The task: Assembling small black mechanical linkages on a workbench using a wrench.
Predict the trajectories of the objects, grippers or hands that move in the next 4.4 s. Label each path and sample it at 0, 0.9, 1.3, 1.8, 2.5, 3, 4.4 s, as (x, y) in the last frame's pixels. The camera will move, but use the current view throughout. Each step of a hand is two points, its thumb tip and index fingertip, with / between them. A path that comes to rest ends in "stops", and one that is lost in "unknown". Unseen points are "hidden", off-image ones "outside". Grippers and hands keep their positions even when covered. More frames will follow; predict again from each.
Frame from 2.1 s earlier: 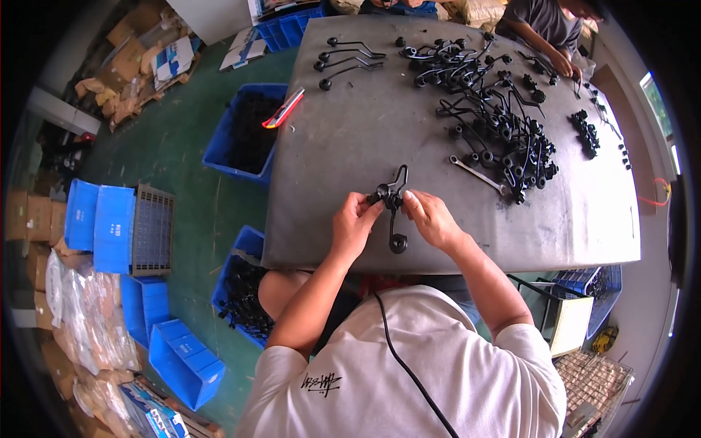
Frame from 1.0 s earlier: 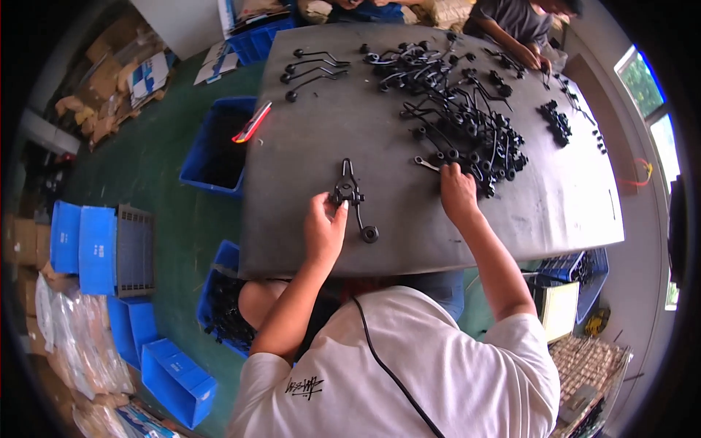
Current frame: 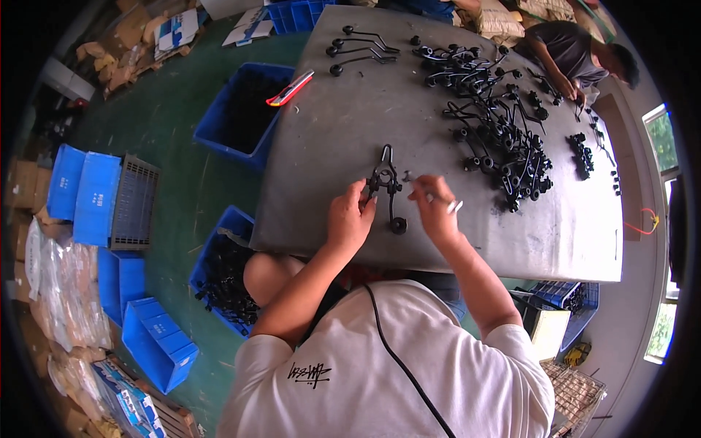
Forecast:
silver combination wrench: (432, 194) (422, 152) (469, 175) stops
black wire linkage with clamp: (389, 186) (394, 184) (218, 211) (220, 266) hidden hidden hidden
black bent wire linkage arm: hidden hidden hidden (471, 136) (356, 171) (362, 165) (322, 164)
black plastic clamp joint: hidden hidden hidden hidden hidden (501, 200) (410, 199)
left hand: (374, 199)/(363, 182) (378, 197)/(371, 177) (215, 217)/(202, 212) (220, 268)/(210, 265) (361, 197)/(341, 171) (350, 188)/(345, 157) (401, 202)/(413, 177)
right hand: (412, 188)/(419, 183) (411, 153)/(410, 168) (458, 175)/(468, 174) (476, 133)/(479, 131) (403, 200)/(411, 174) (499, 203)/(514, 192) (417, 198)/(424, 199)

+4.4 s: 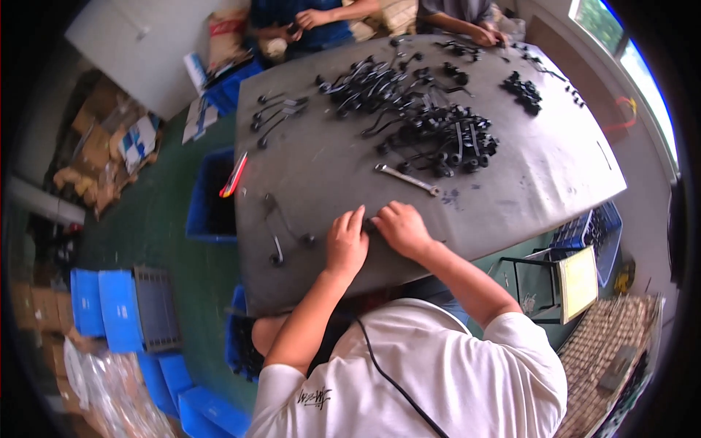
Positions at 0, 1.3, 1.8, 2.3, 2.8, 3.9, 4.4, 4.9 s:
black bent wire linkage arm: (280, 228) (280, 228) (280, 228) (286, 219) (334, 224) (348, 229) stops
black plastic clamp joint: (369, 224) (373, 214) (377, 211) (372, 214) (370, 210) (349, 226) stops
left hand: (362, 231)/(361, 206) (369, 219)/(368, 198) (370, 222)/(368, 197) (287, 229)/(266, 214) (332, 241)/(317, 222) (345, 237)/(334, 219) (352, 238)/(337, 225) (350, 237)/(339, 223)
right hand: (375, 222)/(383, 219) (389, 218)/(388, 210) (395, 215)/(389, 198) (377, 219)/(373, 199) (383, 213)/(376, 197) (364, 223)/(352, 207) stops

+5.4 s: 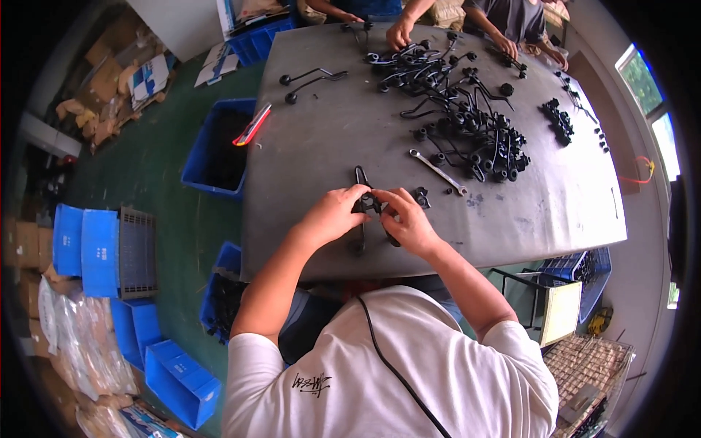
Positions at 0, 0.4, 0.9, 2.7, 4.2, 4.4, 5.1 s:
black plastic clamp joint: (368, 203) (364, 202) (365, 203) (353, 197) (363, 203) stops
small black clamp cap: (422, 197) (424, 197) (399, 203) (364, 202) (370, 207) stops
left hand: (368, 217)/(368, 190) (365, 219)/(366, 192) (367, 220)/(367, 193) (348, 206)/(338, 202) (355, 211)/(353, 211) (358, 212)/(356, 213) (362, 212)/(358, 214)
right hand: (385, 216)/(376, 192) (421, 204)/(427, 193) (403, 201)/(399, 197) (399, 205)/(398, 195) (445, 193)/(450, 186) (429, 198)/(432, 192) (385, 214)/(384, 205)

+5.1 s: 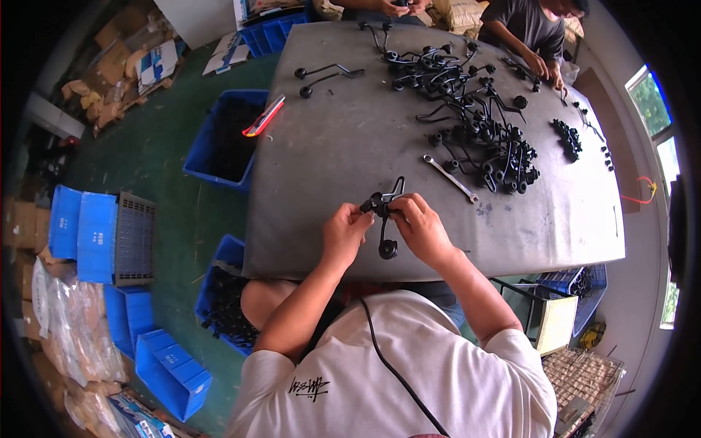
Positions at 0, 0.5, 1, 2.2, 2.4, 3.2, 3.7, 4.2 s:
silver combination wrench: (450, 178) (450, 178) (450, 178) (450, 178) (450, 178) (450, 178) (450, 178) (433, 161)
black bent wire linkage arm: (386, 214) (387, 214) (387, 215) (389, 219) (390, 218) (385, 212) (387, 203) (375, 189)
black plastic clamp joint: (378, 205) (379, 204) (380, 207) (383, 210) (383, 209) (376, 204) (380, 195) (369, 182)
small black clamp cap: (386, 209) (387, 209) (388, 211) (391, 215) (391, 214) (384, 209) (391, 201) (379, 188)
left hand: (371, 213)/(366, 214) (372, 214)/(367, 214) (373, 215)/(368, 215) (375, 220)/(367, 219) (376, 217)/(368, 216) (370, 212)/(362, 212) (374, 205)/(362, 200) (367, 195)/(352, 191)
right hand: (394, 216)/(394, 207) (395, 216)/(398, 207) (398, 219)/(400, 208) (400, 210)/(407, 214) (396, 215)/(404, 217) (390, 204)/(398, 210) (400, 185)/(402, 198) (433, 166)/(435, 154)

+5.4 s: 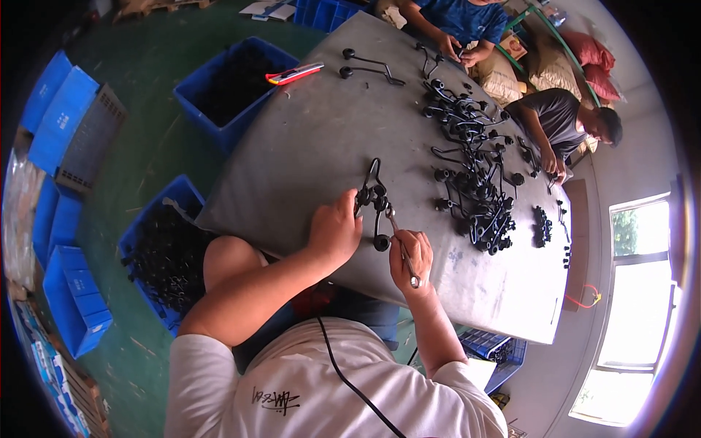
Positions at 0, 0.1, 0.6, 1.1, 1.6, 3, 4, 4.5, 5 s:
silver combination wrench: (403, 247) (402, 246) (429, 183) (399, 246) (416, 178) (405, 202) (454, 252) stops
black bent wire linkage arm: (376, 201) (375, 200) (375, 203) (376, 202) (374, 198) (171, 266) hidden hidden hidden
black bent wire linkage arm: hidden hidden hidden hidden hidden hidden (453, 199) (397, 191) (354, 204)
left hand: (357, 217)/(353, 191) (356, 216)/(353, 191) (357, 214)/(356, 194) (358, 216)/(357, 193) (356, 214)/(356, 190) (181, 269)/(169, 260) (337, 228)/(349, 204) (353, 213)/(360, 175) (338, 219)/(344, 195)
right hand: (395, 240)/(398, 232) (394, 240)/(398, 232) (427, 178)/(420, 184) (392, 235)/(396, 231) (404, 179)/(405, 184) (415, 227)/(423, 214) (455, 222)/(461, 208) (442, 186)/(429, 191) (467, 239)/(482, 235)

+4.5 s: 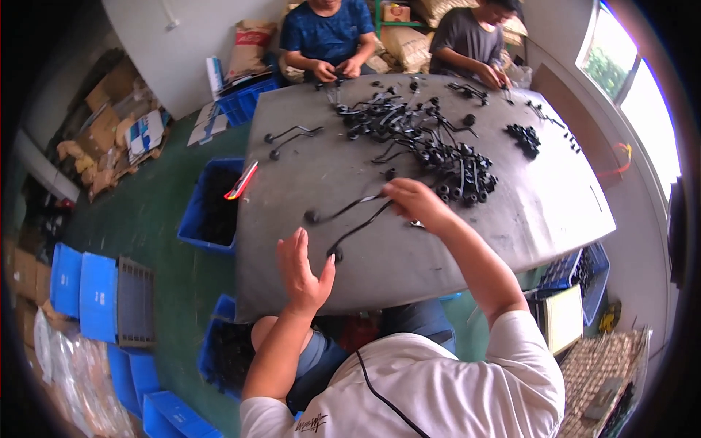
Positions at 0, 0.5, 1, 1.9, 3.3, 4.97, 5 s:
silver combination wrench: (419, 226) (419, 226) (419, 226) hidden (440, 230) (452, 214) (452, 214)
black bent wire linkage arm: (350, 218) (333, 247) (326, 241) (326, 243) (314, 240) stops
black plastic clamp joint: hidden hidden hidden hidden (370, 240) (393, 241) (391, 242)
bunch of black wire linkage arms: (433, 161) (433, 161) (432, 168) (391, 147) stops
left hand: (329, 255)/(306, 230) (333, 264)/(325, 245) (330, 258)/(316, 242) (332, 258)/(318, 237) (349, 259)/(353, 230) (384, 247)/(388, 226) (383, 247)/(386, 225)
right hand: (385, 186)/(383, 197) (454, 206)/(462, 193) (464, 195)/(470, 195) (383, 176)/(397, 173) (419, 238)/(409, 225) (404, 244)/(406, 235) (406, 243)/(408, 235)

